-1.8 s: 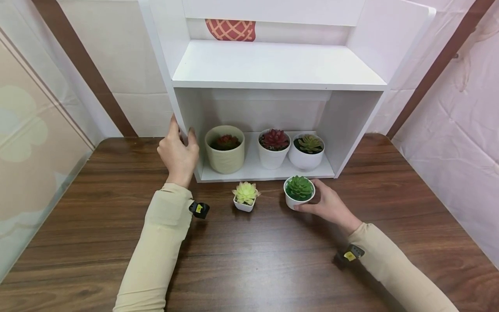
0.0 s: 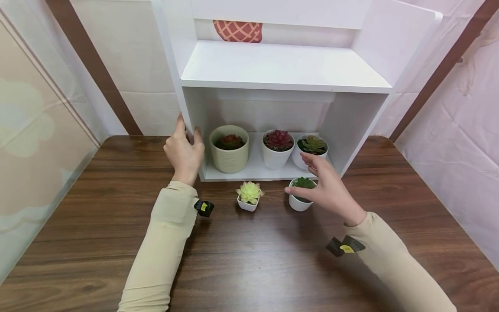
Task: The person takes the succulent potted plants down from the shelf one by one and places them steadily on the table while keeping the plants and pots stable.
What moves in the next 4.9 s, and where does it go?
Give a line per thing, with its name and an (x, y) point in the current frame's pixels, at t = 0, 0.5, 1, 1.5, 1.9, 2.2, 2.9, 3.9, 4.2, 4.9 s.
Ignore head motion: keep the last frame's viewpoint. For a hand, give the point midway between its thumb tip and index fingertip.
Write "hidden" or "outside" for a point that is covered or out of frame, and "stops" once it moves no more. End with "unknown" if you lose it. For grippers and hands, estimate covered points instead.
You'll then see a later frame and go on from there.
right hand: (285, 172) (265, 165) (248, 157) (235, 146) (224, 147) (221, 145) stops

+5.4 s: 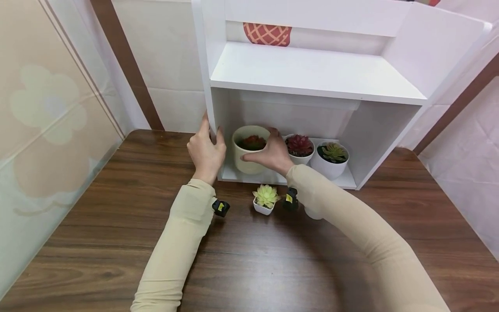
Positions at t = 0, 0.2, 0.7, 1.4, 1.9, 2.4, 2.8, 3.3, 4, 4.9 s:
large cream pot with red-orange succulent: (251, 149) (252, 147) (258, 147) (262, 154) (264, 165) (269, 184) (272, 206) (270, 225) (264, 235) (261, 229)
right hand: (244, 142) (246, 139) (251, 139) (255, 147) (258, 157) (263, 176) (264, 197) (263, 216) (258, 227) (256, 225)

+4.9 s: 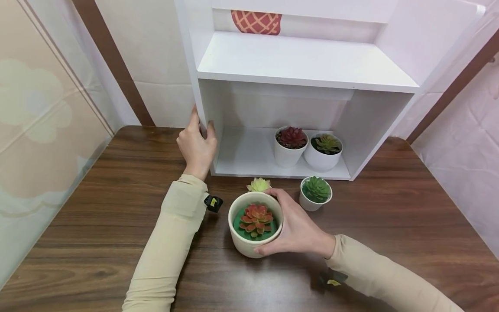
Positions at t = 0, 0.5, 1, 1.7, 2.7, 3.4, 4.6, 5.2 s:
right hand: (249, 220) (249, 221) (251, 219) (270, 185) (292, 145) (289, 138) (280, 144) (282, 144)

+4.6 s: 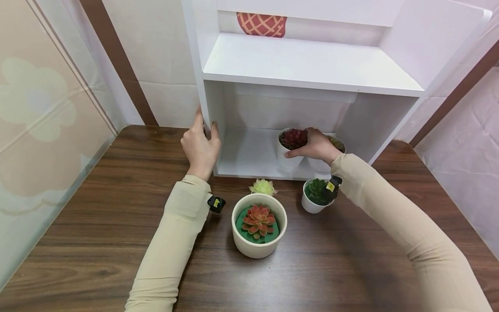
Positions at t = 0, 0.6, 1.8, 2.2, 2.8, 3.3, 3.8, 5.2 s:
tapered white pot with pink-purple succulent: (292, 148) (292, 148) (292, 151) (295, 153) (302, 158) (307, 172) (311, 191) (307, 212)
right hand: (283, 145) (285, 145) (283, 148) (287, 147) (296, 154) (302, 168) (303, 188) (301, 211)

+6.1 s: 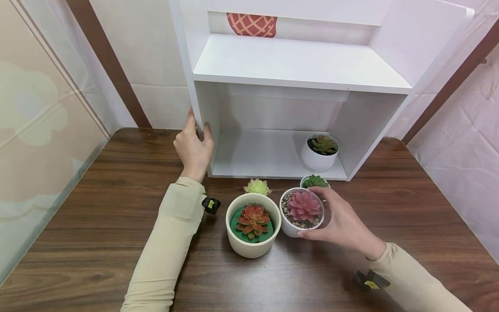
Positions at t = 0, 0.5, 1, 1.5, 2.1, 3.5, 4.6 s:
right hand: (293, 210) (295, 207) (309, 180) (320, 163) (322, 157) (314, 153) (314, 152)

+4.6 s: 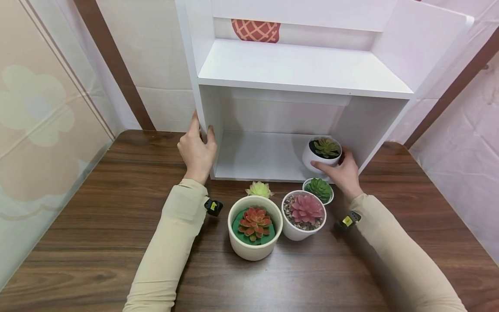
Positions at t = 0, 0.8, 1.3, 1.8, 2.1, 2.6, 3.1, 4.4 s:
round white pot with olive-green succulent: (323, 155) (327, 150) (332, 155) (348, 165) (359, 174) (369, 191) (362, 205) (353, 214)
right hand: (316, 155) (319, 153) (327, 156) (342, 166) (353, 176) (364, 192) (357, 207) (347, 215)

